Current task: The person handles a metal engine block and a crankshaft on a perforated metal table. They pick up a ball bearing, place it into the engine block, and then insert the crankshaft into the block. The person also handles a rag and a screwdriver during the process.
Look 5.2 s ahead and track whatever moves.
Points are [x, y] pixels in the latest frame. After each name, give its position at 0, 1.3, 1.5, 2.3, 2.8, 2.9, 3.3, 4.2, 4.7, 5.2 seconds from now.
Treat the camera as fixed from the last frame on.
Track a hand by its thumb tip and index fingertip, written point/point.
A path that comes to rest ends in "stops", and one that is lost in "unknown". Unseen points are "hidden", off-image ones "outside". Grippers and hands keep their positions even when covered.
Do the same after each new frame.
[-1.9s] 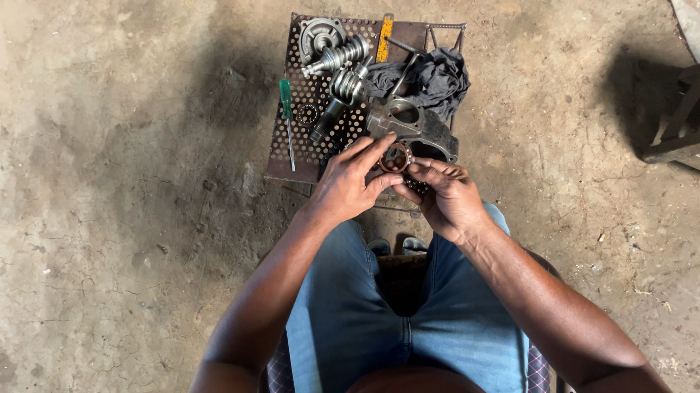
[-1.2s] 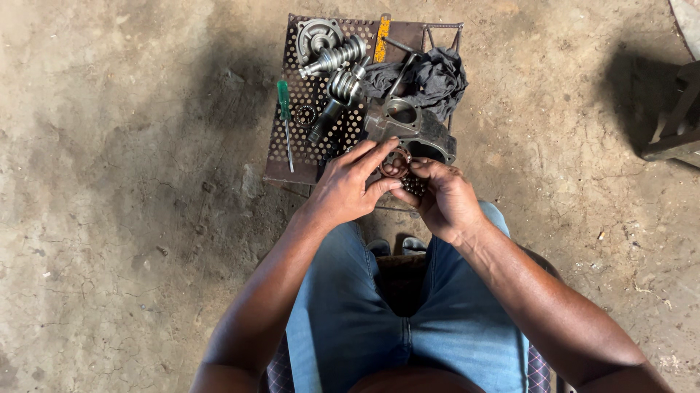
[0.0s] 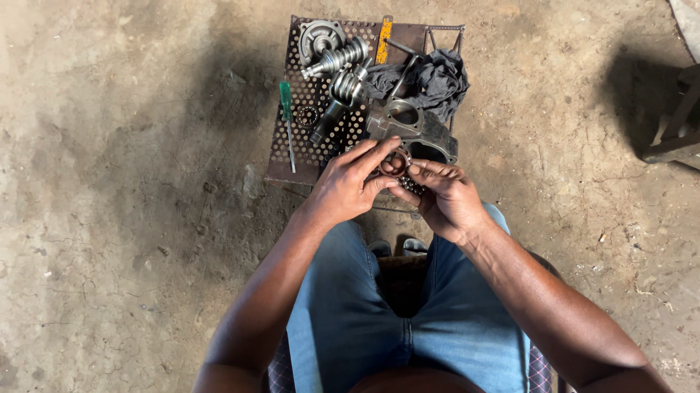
metal bearing cage ring: [395, 163] [394, 166] [394, 167] [396, 167] [307, 108] [306, 109] [311, 111] [315, 114] [311, 113] [293, 111]
bunch of small steel bearing balls: [412, 186] [412, 187] [411, 188] [409, 187] hidden hidden hidden hidden hidden [336, 168]
left hand: [392, 180]/[397, 137] [391, 183]/[398, 141] [390, 182]/[400, 144] [393, 182]/[402, 143] [322, 117]/[300, 93] [321, 116]/[297, 93] [325, 120]/[300, 96] [329, 121]/[307, 105] [329, 121]/[303, 101] [312, 115]/[293, 106]
right hand: [417, 168]/[401, 162] [420, 170]/[407, 168] [418, 171]/[403, 166] [421, 168]/[403, 163] [379, 224]/[375, 220] [369, 216]/[368, 214] [347, 184]/[341, 174] [348, 187]/[342, 175] [349, 186]/[341, 178] [394, 190]/[391, 183]

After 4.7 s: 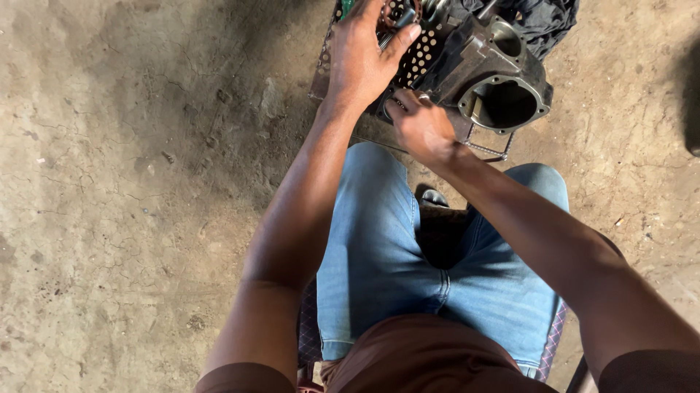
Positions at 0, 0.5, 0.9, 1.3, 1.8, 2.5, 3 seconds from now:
metal bearing cage ring: [399, 11] [371, 6] hidden hidden hidden hidden hidden
left hand: [420, 25]/outside [395, 15]/outside [379, 16]/outside [404, 0]/outside [335, 266]/[338, 244] [353, 305]/[355, 291] [359, 306]/[360, 292]
right hand: [405, 117]/[397, 105] [463, 129]/[461, 119] [465, 127]/[464, 117] [481, 96]/[450, 94] [468, 134]/[460, 121] [524, 84]/[527, 66] [521, 73]/[523, 56]

